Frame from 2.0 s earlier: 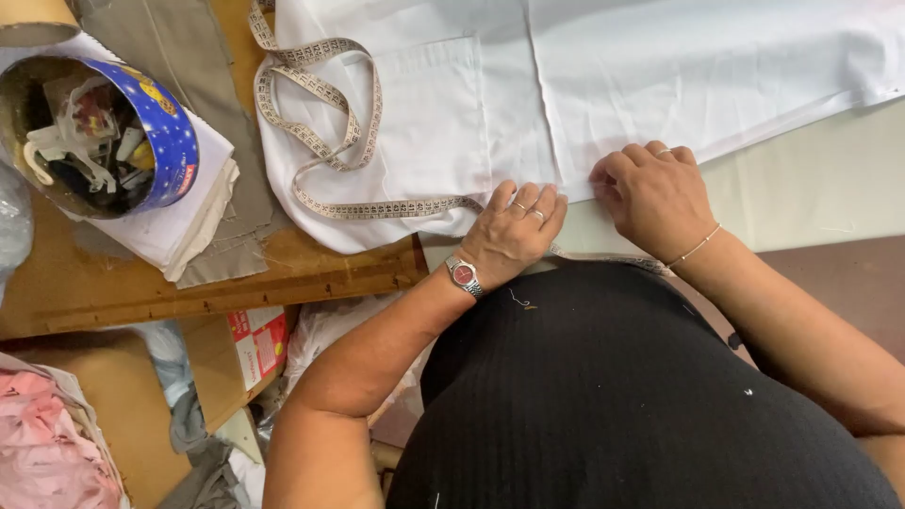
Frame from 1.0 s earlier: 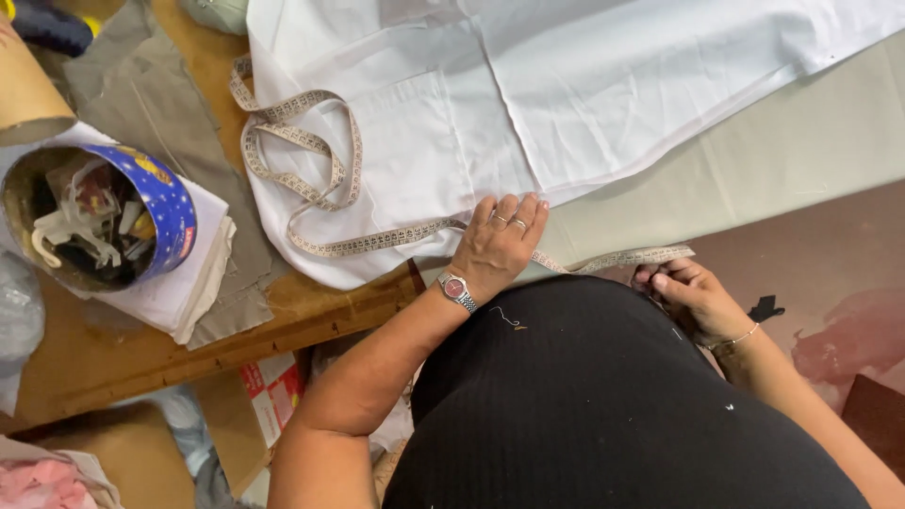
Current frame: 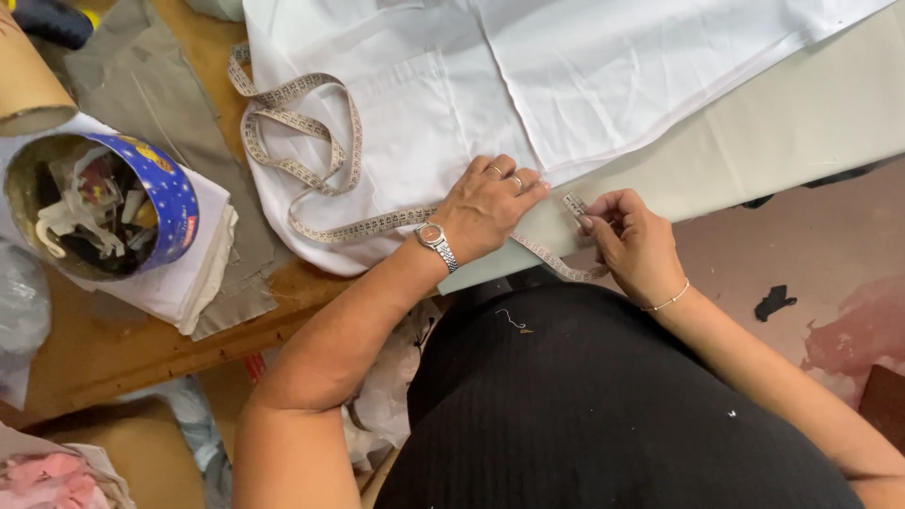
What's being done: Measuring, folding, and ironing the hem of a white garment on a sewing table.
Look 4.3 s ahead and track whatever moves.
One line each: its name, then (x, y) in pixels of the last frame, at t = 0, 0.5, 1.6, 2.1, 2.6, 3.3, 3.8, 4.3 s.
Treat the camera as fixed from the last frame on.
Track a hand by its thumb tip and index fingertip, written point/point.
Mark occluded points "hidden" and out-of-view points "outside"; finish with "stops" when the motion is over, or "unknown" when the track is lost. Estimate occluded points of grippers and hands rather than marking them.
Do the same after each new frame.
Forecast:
beige measuring tape: (325, 181) (313, 171) (302, 168) (308, 165) (305, 167) (328, 165) stops
purple and white steam iron: hidden hidden hidden hidden hidden outside outside (867, 132)
white garment: (502, 96) (473, 88) (454, 91) (451, 76) (450, 75) outside outside (515, 67)
left hand: (520, 200)/(541, 190) (512, 192)/(524, 188) (510, 187)/(518, 188) (514, 188)/(521, 188) (513, 189)/(519, 189) (525, 225)/(544, 185) (514, 208)/(543, 177) (512, 203)/(538, 174)
right hand: (584, 221)/(591, 216) (549, 201)/(551, 192) (549, 210)/(551, 208) (556, 209)/(566, 209) (557, 205)/(568, 205) outside outside (795, 217)/(814, 164)

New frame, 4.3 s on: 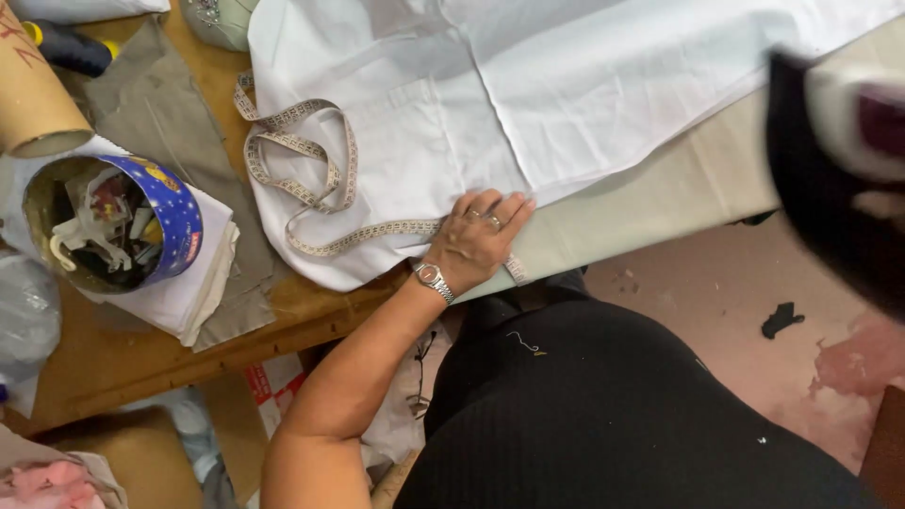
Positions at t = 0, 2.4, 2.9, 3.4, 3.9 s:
white garment: (509, 99) (569, 95) (556, 107) (562, 100) (541, 107)
left hand: (506, 228)/(532, 201) (556, 212)/(560, 197) (552, 217)/(557, 204) (554, 207)/(561, 203) (571, 225)/(566, 193)

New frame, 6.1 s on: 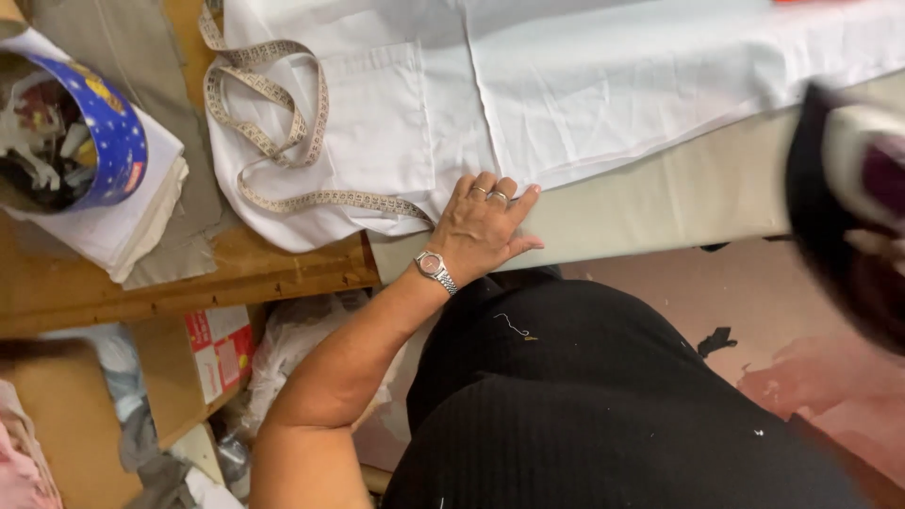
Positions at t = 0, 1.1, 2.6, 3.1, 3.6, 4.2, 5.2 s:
purple and white steam iron: (853, 212) (592, 237) hidden hidden outside outside hidden
white garment: (516, 96) (425, 64) (466, 31) (522, 15) (517, 24) (492, 56) (477, 74)
left hand: (543, 246)/(532, 191) (509, 252)/(498, 200) (507, 203)/(530, 192) (513, 193)/(534, 185) (505, 187)/(519, 183) (505, 183)/(516, 181) (489, 197)/(501, 190)
right hand: (801, 257)/(802, 238) (576, 222)/(613, 189) unknown

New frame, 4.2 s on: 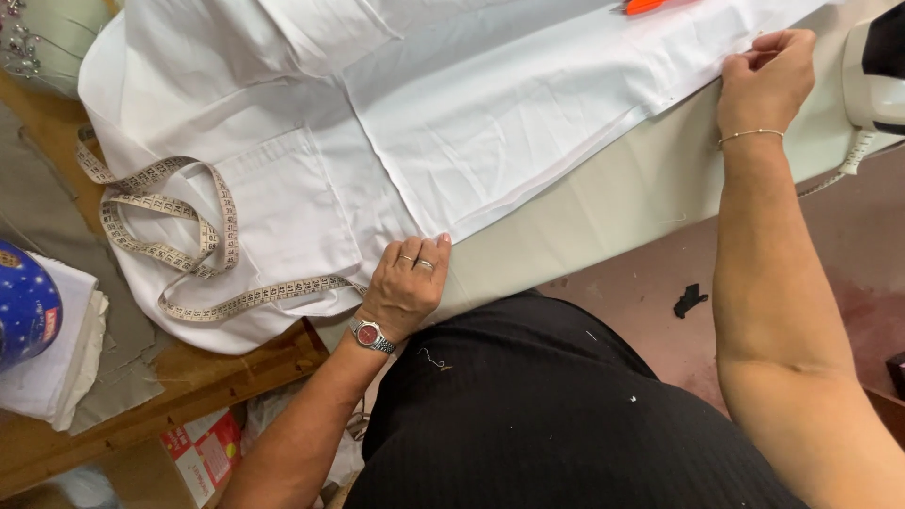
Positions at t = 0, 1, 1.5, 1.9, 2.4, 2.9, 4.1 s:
beige measuring tape: (191, 254) (191, 254) (191, 254) (191, 254) (191, 254) (181, 276) (173, 287)
white garment: (389, 127) (372, 158) (361, 177) (335, 196) (331, 204) (275, 231) (275, 231)
left hand: (435, 237)/(445, 234) (425, 252)/(434, 243) (418, 271)/(422, 259) (408, 277)/(415, 263) (390, 264)/(413, 241) (363, 368)/(352, 321) (393, 407)/(358, 394)
right hand: (743, 61)/(763, 45) (523, 241)/(524, 188) (522, 256)/(524, 186) (459, 329)/(475, 307) (380, 343)/(403, 314) (371, 408)/(353, 368) (482, 342)/(496, 278)

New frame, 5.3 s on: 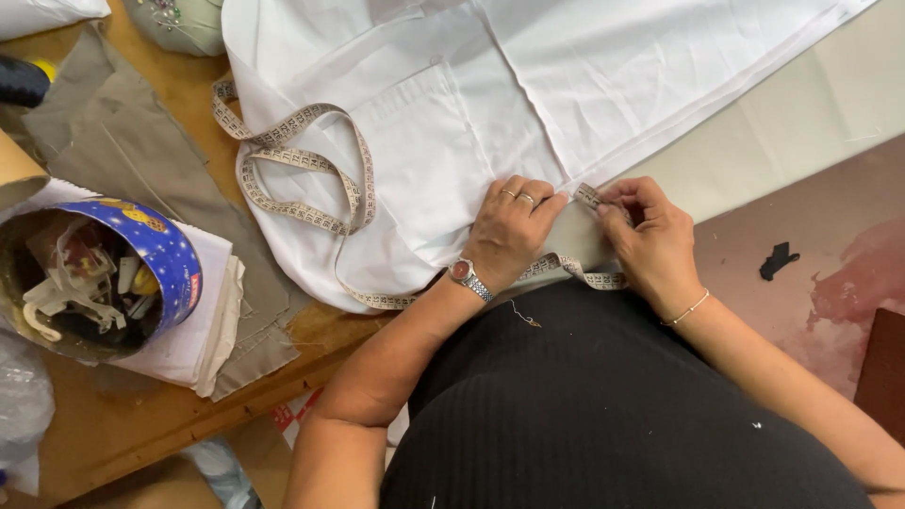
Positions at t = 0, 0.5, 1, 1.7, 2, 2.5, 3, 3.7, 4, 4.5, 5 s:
beige measuring tape: (332, 223) (333, 221) (331, 220) (335, 221) (352, 225) stops
white garment: (488, 102) (482, 95) (484, 97) (501, 92) (509, 53) (506, 27) (527, 17) (486, 46) (454, 55) (455, 117) (576, 113)
left hand: (559, 199)/(559, 202) (555, 200)/(564, 199) (558, 200)/(567, 193) (558, 207)/(567, 203) (572, 208)/(574, 231) (591, 212)/(593, 213) (592, 166)/(606, 189) (587, 176)/(596, 181) (599, 169)/(612, 194) (576, 184)/(574, 173) (594, 187)/(595, 197)
right hand: (606, 210)/(604, 195) (600, 221)/(588, 197) (589, 223)/(581, 199) (612, 274)/(593, 267) (602, 217)/(596, 205) (586, 172)/(593, 169) (593, 167)/(605, 166) outside outside (366, 34)/(375, 40) (624, 167)/(632, 170)

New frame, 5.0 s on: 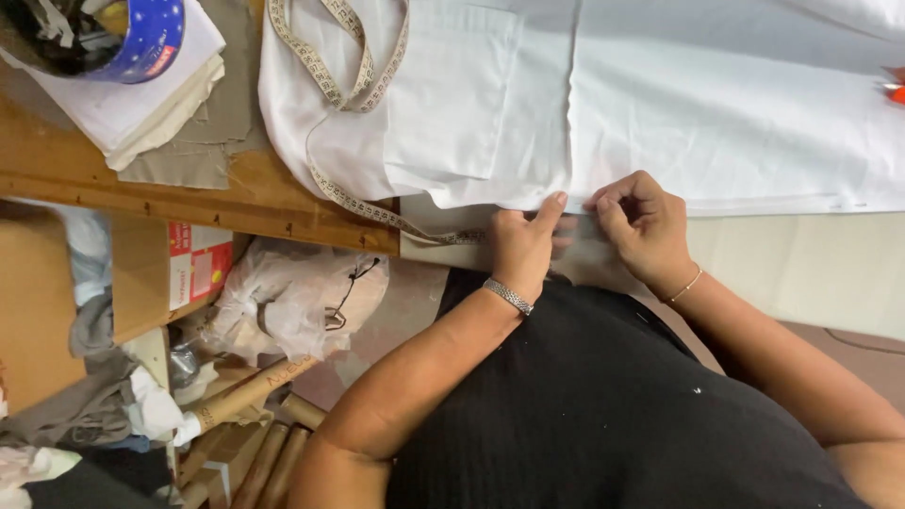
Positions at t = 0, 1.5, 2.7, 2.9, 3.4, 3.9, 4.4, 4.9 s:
white garment: (587, 102) (608, 94) (619, 96) (618, 95) (614, 90) stops
right hand: (600, 200)/(604, 206) (597, 216)/(596, 216) (597, 208)/(596, 215) (596, 209)/(595, 215) (596, 196)/(597, 221) (594, 206)/(597, 218) (587, 210)/(591, 217) (587, 207)/(587, 221)

